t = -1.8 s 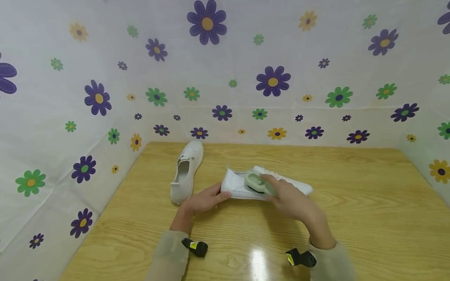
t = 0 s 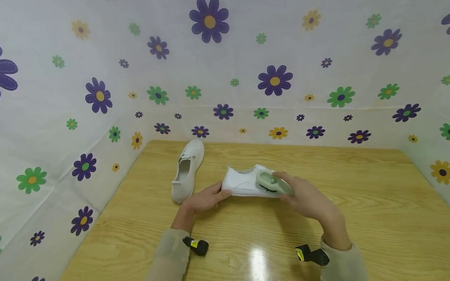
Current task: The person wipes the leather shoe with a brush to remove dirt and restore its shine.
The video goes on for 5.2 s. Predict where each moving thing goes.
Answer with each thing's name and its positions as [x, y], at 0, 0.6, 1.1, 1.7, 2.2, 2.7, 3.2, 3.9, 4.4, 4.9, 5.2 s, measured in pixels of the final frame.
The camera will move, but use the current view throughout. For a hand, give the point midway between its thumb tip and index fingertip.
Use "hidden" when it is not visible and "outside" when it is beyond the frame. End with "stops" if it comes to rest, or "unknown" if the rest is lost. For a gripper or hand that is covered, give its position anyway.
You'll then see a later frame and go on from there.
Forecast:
pale green shoe brush: [272, 183] [271, 180] [267, 177] [262, 180] [264, 180] [269, 182] [279, 182] [273, 185] [271, 187] [270, 186] [284, 181]
right hand: [265, 182] [263, 180] [261, 177] [257, 179] [259, 181] [263, 180] [270, 181] [268, 183] [266, 185] [266, 184] [275, 180]

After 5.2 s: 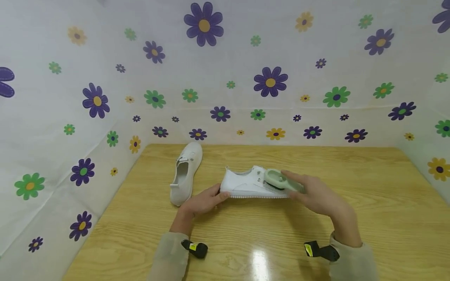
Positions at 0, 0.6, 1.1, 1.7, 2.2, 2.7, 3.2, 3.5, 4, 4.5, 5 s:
pale green shoe brush: [281, 181] [272, 181] [274, 180] [272, 184] [268, 185] [275, 182] [279, 182] [293, 182] [294, 183] [290, 183] [295, 183]
right hand: [272, 180] [266, 181] [269, 180] [268, 182] [265, 183] [271, 181] [272, 181] [282, 181] stops

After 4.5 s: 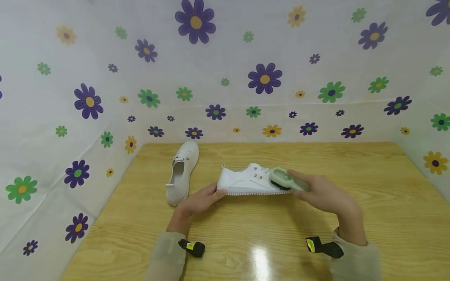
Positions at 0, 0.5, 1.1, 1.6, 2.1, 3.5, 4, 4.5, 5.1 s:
pale green shoe brush: [286, 180] [291, 180] [285, 179] [283, 180] [287, 183] [297, 182] [297, 182] [294, 183] [298, 180]
right hand: [277, 180] [280, 179] [278, 178] [276, 178] [278, 182] [285, 180] [286, 181] [283, 182] [287, 179]

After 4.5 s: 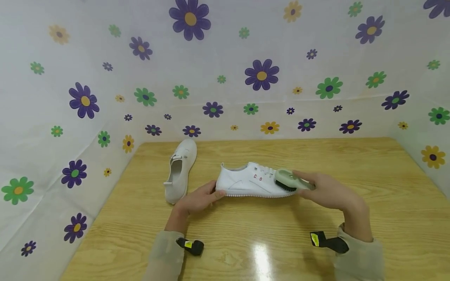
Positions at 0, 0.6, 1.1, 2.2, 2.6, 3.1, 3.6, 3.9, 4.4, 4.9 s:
white leather shoe: [259, 181] [259, 179] [259, 179] [259, 180] [260, 181] [261, 183] [260, 179] [263, 187] [266, 188] [262, 181]
pale green shoe brush: [292, 180] [296, 176] [298, 172] [291, 170] [301, 171] [297, 170] [301, 167] [299, 164] [302, 162] [296, 162]
left hand: [218, 186] [219, 186] [219, 185] [218, 185] [219, 183] [219, 185] [219, 182] [218, 182] [222, 177] [221, 177]
right hand: [281, 179] [285, 176] [287, 173] [283, 168] [290, 168] [288, 167] [293, 163] [291, 160] [294, 158] [289, 159]

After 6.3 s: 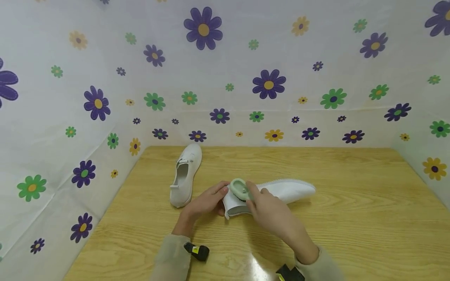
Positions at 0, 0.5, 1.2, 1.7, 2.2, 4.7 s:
pale green shoe brush: [242, 191] [236, 195] [256, 190] [251, 193] hidden [274, 184]
right hand: [241, 188] [236, 192] [252, 188] [252, 192] unknown

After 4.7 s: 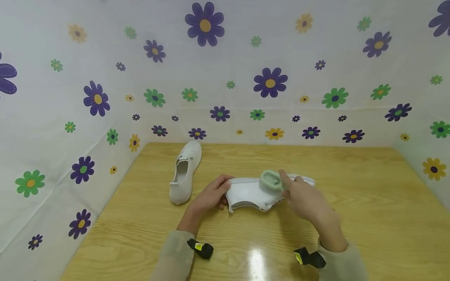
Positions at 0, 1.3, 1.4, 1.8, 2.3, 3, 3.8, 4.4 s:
white leather shoe: [267, 194] [268, 194] [267, 194] [266, 193] [267, 193] [261, 184] stops
pale green shoe brush: [274, 183] [274, 196] [296, 190] [287, 187] [323, 191] [296, 168] [310, 173] [320, 180]
right hand: [267, 180] [269, 190] [288, 188] [281, 184] [309, 186] [289, 167] [301, 172] [311, 178]

